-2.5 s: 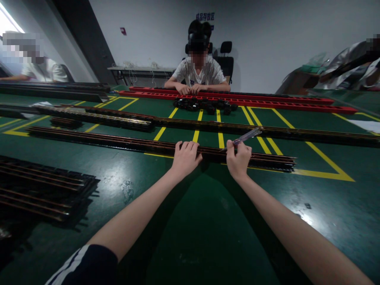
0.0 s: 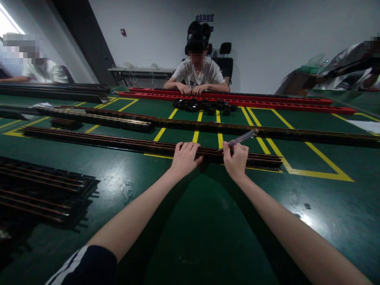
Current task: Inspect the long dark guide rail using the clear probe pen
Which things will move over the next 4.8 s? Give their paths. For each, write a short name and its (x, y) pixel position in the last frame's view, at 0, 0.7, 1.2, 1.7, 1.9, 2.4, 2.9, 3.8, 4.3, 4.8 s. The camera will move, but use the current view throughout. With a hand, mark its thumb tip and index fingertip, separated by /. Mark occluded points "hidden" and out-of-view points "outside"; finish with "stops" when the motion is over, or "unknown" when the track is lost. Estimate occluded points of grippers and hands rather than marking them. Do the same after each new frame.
long dark guide rail: (151, 147) (151, 147) (151, 147) (151, 147) (152, 148) (147, 147) (141, 147) stops
clear probe pen: (241, 139) (243, 138) (245, 138) (244, 137) (243, 138) (246, 140) (252, 142) (254, 144) (259, 149) (260, 149)
left hand: (202, 155)/(200, 147) (201, 155)/(200, 147) (202, 154)/(200, 147) (201, 154)/(199, 147) (202, 155)/(200, 146) (202, 154)/(199, 146) (202, 154)/(200, 147) (210, 157)/(207, 147) (215, 156)/(209, 149) (214, 155)/(210, 149)
right hand: (225, 142)/(224, 152) (228, 142)/(228, 150) (231, 141)/(230, 150) (230, 141)/(229, 150) (229, 141)/(228, 150) (230, 143)/(229, 153) (235, 142)/(233, 153) (236, 145)/(235, 153) (239, 150)/(236, 154) (241, 148)/(240, 156)

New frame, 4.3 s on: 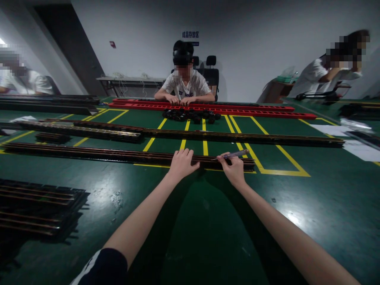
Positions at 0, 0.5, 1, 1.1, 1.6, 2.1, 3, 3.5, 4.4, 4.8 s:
long dark guide rail: (129, 157) (131, 156) (131, 155) (130, 156) (124, 154) (129, 156) (127, 156) (125, 155) (123, 155) (120, 155)
clear probe pen: (234, 154) (235, 154) (238, 153) (238, 153) (238, 153) (237, 153) (243, 153) (244, 153) (252, 155) (251, 155)
right hand: (217, 156)/(217, 160) (219, 154)/(220, 161) (223, 153)/(223, 161) (222, 153)/(223, 161) (223, 153)/(224, 162) (223, 153)/(224, 161) (227, 153)/(227, 161) (228, 153)/(228, 161) (236, 154)/(235, 161) (235, 154)/(234, 161)

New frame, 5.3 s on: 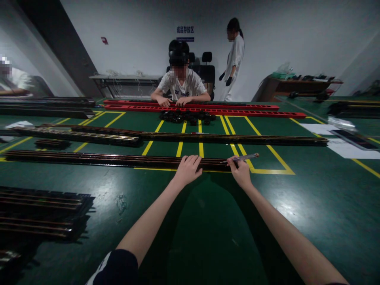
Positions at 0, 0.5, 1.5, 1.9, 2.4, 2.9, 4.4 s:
clear probe pen: (242, 158) (241, 155) (247, 157) (246, 156) (249, 156) (248, 157) (253, 157)
right hand: (227, 158)/(228, 164) (227, 156)/(229, 165) (232, 157)/(232, 164) (233, 156)/(233, 164) (235, 156)/(234, 165) (235, 156)/(234, 165) (239, 156)/(239, 165)

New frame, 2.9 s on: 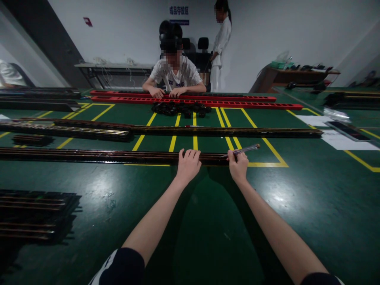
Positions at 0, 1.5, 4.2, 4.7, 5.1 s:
clear probe pen: (243, 150) (248, 151) hidden (260, 149) (260, 148)

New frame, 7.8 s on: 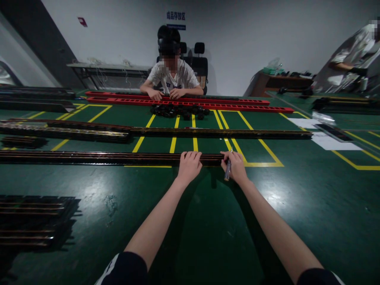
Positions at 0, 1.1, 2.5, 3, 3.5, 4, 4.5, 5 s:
long dark guide rail: (115, 159) (122, 158) (130, 159) (136, 159) (137, 159) (144, 159) (146, 159) (152, 159)
clear probe pen: (228, 169) (226, 166) (221, 167) stops

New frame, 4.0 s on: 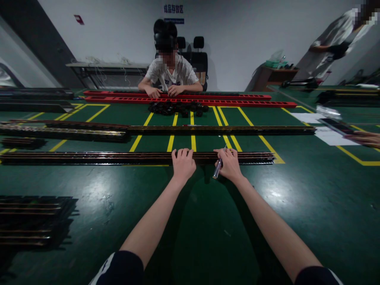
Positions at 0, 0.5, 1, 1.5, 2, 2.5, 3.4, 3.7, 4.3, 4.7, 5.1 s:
long dark guide rail: (140, 158) (143, 158) (149, 158) (149, 158) (156, 158) (160, 158) (169, 158) (169, 158) (180, 158) (183, 158) (184, 157)

